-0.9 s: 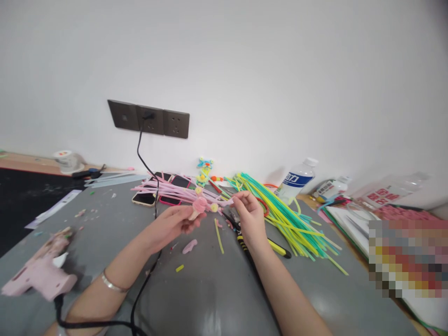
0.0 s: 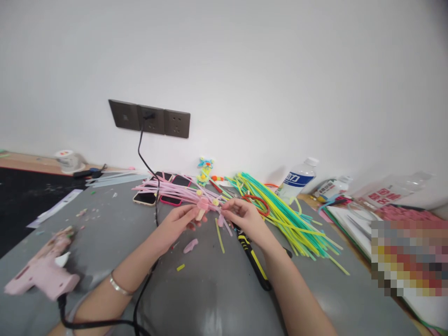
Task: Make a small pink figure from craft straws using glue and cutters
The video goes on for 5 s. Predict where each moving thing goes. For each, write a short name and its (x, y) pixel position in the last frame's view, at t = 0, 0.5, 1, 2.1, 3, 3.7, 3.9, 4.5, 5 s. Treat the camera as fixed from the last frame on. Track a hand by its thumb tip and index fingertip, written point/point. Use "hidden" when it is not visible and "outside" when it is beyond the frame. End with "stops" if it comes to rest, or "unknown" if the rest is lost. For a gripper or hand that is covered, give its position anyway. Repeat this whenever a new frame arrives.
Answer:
pink figure with yellow balls on a clip: (203, 205) (208, 213) (208, 213) (197, 201) (206, 216) (204, 211) (198, 204) (195, 215) (200, 231)
small folded light pink craft straw piece: (221, 220) (216, 223) (216, 221) (209, 232) stops
small folded light pink craft straw piece: (190, 245) (190, 245) (190, 245) (190, 245) (190, 245) (190, 245) (190, 245) (202, 223) (205, 220)
left hand: (201, 208)/(206, 215) (206, 215)/(209, 223) (208, 217)/(207, 229) (198, 203)/(195, 204) (201, 210)/(205, 218) (206, 215)/(207, 224) (200, 208)/(201, 216) (199, 212)/(196, 206) (198, 213)/(197, 214)
right hand: (221, 210)/(223, 211) (213, 214)/(219, 209) (215, 211)/(219, 204) (207, 225)/(206, 217) (208, 219)/(210, 201) (207, 217)/(209, 212) (201, 232)/(204, 226) (208, 223)/(206, 225) (210, 215)/(207, 216)

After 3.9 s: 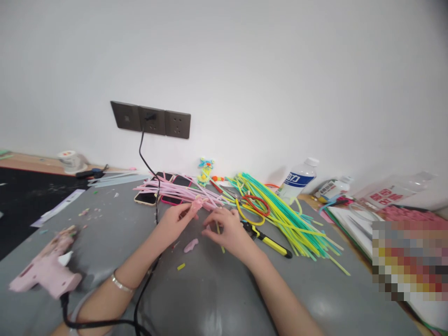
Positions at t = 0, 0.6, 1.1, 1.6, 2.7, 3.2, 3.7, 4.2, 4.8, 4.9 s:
pink figure with yellow balls on a clip: (198, 203) (195, 215) (200, 230) stops
small folded light pink craft straw piece: (190, 245) (202, 223) (205, 220) (205, 217) (206, 216) stops
left hand: (201, 208)/(202, 216) (199, 212)/(196, 206) (199, 213)/(198, 214) (204, 221)/(206, 216) (210, 218)/(206, 217) (211, 220)/(206, 220) (209, 220)/(207, 221) (211, 224)/(209, 218) (207, 220)/(208, 223) (208, 221)/(208, 226)
right hand: (201, 232)/(204, 226) (209, 223)/(207, 225) (211, 215)/(208, 216) (211, 217)/(214, 221) (211, 214)/(209, 214) (212, 214)/(210, 214) (212, 212)/(214, 215) (212, 213)/(216, 217) (209, 215)/(213, 217) (209, 215)/(213, 217)

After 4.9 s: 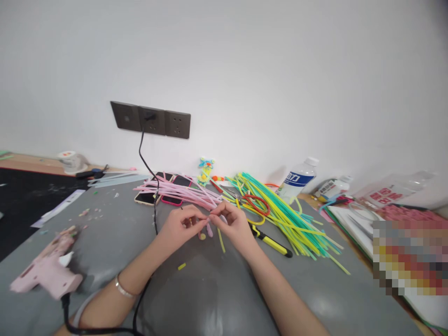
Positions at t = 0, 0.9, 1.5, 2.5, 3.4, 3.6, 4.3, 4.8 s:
pink figure with yellow balls on a clip: (202, 233) (202, 233) (202, 233) (202, 233) (202, 233) (202, 233) (200, 226) (206, 218)
small folded light pink craft straw piece: (209, 217) (206, 223) (208, 217) (210, 221) (208, 216) (203, 206) (196, 210) (200, 211)
left hand: (208, 221)/(208, 226) (209, 219)/(208, 227) (208, 221)/(207, 217) (213, 224)/(209, 224) (209, 217)/(208, 217) (200, 210)/(198, 212) (197, 210)/(191, 214) (199, 210)/(199, 214)
right hand: (209, 215)/(213, 217) (210, 215)/(210, 217) (215, 210)/(211, 214) (211, 214)/(211, 217) (211, 214)/(213, 215) (210, 212)/(212, 216) (200, 226)/(203, 224) (203, 221)/(206, 208)

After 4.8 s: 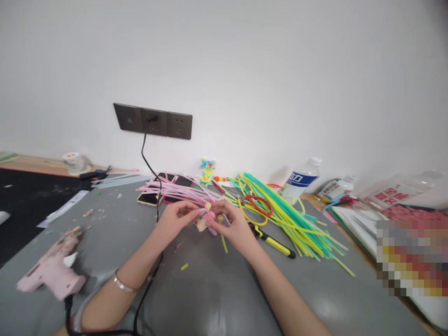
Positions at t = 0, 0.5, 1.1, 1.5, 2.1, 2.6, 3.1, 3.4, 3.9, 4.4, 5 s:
pink figure with yellow balls on a clip: (209, 218) (211, 217) (216, 215) (215, 216) (213, 217) (213, 216) (210, 217) (212, 217) (206, 233) stops
small folded light pink craft straw piece: (202, 211) (203, 214) (205, 212) (205, 213) (203, 213) (197, 204) (193, 196) (195, 197) (197, 202) (208, 213) (207, 216)
left hand: (202, 211)/(201, 214) (203, 213)/(203, 217) (201, 207)/(205, 207) (206, 216)/(205, 215) (204, 215)/(205, 213) (196, 203)/(194, 201) (192, 199)/(189, 197) (194, 201)/(193, 199) (201, 208)/(200, 208) (211, 218)/(204, 222) (208, 218)/(210, 216)
right hand: (205, 221)/(208, 208) (209, 219)/(208, 205) (211, 216)/(212, 214) (212, 217)/(211, 213) (208, 219)/(213, 219) (210, 215)/(212, 211) (209, 214)/(215, 216) (209, 215)/(214, 215) (210, 218)/(211, 214) (209, 216)/(211, 220) (211, 221)/(212, 226)

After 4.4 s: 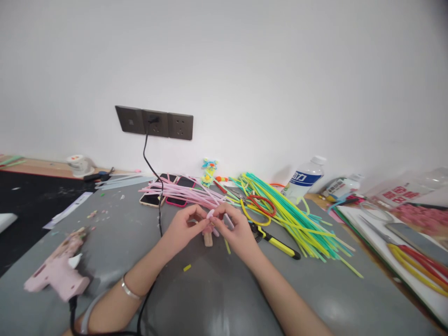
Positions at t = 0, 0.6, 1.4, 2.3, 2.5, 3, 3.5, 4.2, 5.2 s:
left hand: (213, 219)/(207, 223) (211, 219)/(212, 216) (210, 218)/(209, 218) (208, 223)/(209, 227) (207, 223)/(209, 227) (208, 221)/(209, 224) (206, 224)/(206, 228) stops

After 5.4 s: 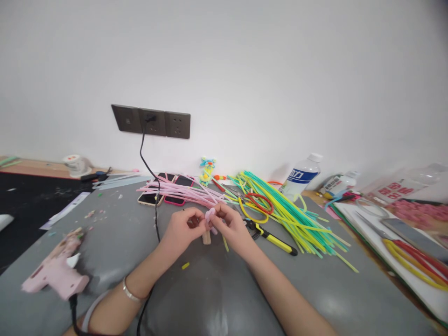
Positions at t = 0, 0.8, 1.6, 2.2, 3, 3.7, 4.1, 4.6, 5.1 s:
left hand: (205, 222)/(205, 225) (209, 219)/(208, 226) (207, 219)/(212, 217) (207, 221)/(209, 223) (209, 220)/(210, 218) (212, 226)/(214, 223) (204, 211)/(206, 206) (210, 216)/(208, 213) (212, 216)/(206, 218)

